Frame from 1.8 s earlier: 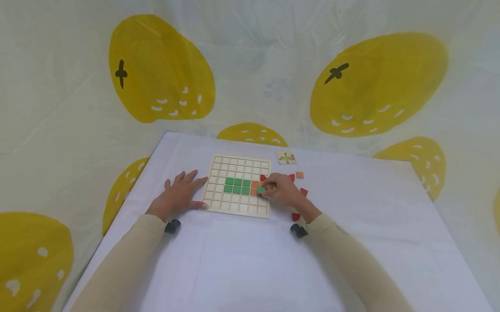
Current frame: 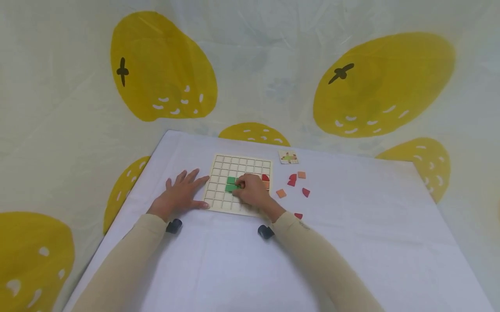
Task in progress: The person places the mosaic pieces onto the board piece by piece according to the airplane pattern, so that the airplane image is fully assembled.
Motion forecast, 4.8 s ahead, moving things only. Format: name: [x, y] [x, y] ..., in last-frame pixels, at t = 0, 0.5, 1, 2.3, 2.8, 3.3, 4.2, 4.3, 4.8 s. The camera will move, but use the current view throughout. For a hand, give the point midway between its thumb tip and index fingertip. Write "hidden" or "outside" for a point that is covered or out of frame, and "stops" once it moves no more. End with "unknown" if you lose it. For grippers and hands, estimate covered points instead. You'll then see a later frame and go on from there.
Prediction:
green square tile: [232, 188] [225, 187] [222, 187] stops
right hand: [238, 190] [230, 189] [227, 189] [228, 189] [253, 184] [293, 180] [299, 184] [298, 184] [290, 184]

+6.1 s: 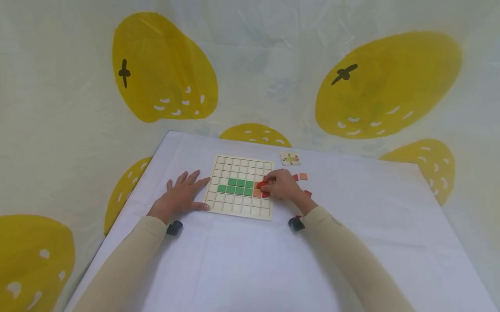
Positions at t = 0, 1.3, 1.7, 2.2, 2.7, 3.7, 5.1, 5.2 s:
red quarter-circle tile: [261, 185] [234, 182] [229, 183] [225, 182] stops
right hand: [266, 185] [239, 185] [234, 184] [231, 183] [229, 183] [256, 181] [301, 182] [300, 182]

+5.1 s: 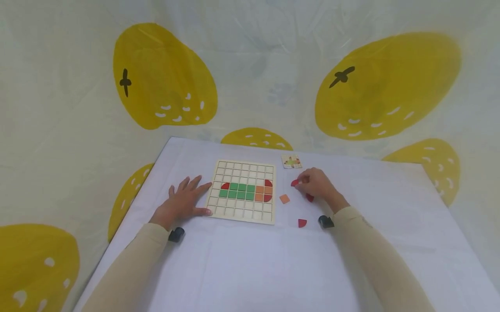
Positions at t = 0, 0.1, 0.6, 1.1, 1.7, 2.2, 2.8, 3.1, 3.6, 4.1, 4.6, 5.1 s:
red quarter-circle tile: [295, 183] [295, 184] [289, 184] [283, 184] [277, 186] [269, 187] [256, 189] [251, 190] [243, 191] [236, 191] [228, 193] [220, 191]
right hand: [302, 185] [301, 185] [296, 185] [291, 186] [284, 188] [275, 189] [261, 190] [256, 191] [249, 193] [242, 194] [234, 194] [226, 194]

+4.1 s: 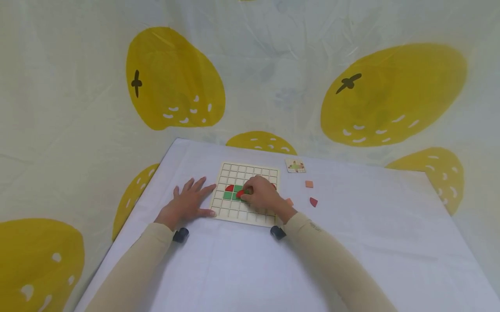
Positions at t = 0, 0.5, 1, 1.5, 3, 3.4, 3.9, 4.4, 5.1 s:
red quarter-circle tile: [241, 193] [232, 194] [224, 192] [219, 193] stops
orange square tile: [289, 202] [289, 202] [289, 202] [289, 202] [289, 202] [289, 203] [288, 204] [284, 200] [274, 194]
right hand: [246, 196] [239, 196] [230, 195] [226, 195] [290, 199] [295, 204] [294, 205] [292, 202] [282, 195]

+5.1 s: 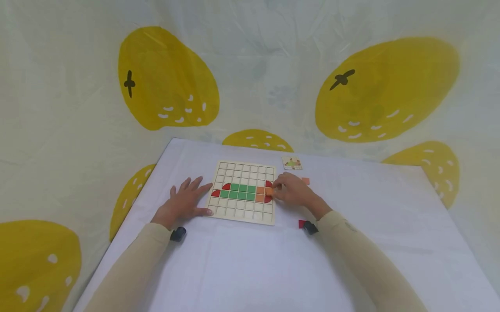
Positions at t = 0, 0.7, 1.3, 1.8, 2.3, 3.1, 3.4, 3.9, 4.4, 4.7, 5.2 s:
orange square tile: [270, 192] [261, 190] [253, 187] [249, 183] [245, 182] stops
right hand: [277, 193] [268, 191] [259, 188] [255, 184] [252, 183] [253, 183] [252, 183] [253, 182] [285, 192] [309, 204] [314, 199]

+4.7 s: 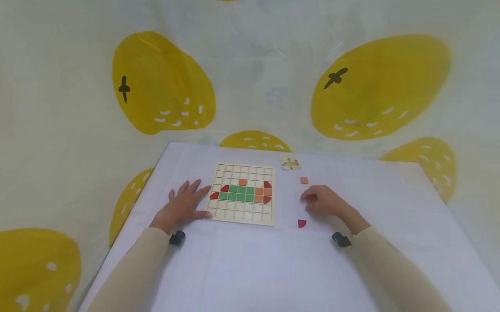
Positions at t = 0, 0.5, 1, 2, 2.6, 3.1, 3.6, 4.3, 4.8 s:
red quarter-circle tile: [308, 198] [308, 198] [303, 196] [285, 188] [272, 182] [262, 178] [253, 177] [245, 175] [243, 174]
right hand: [308, 203] [313, 198] [309, 199] [290, 191] [277, 185] [266, 181] [258, 179] [250, 176] [248, 176]

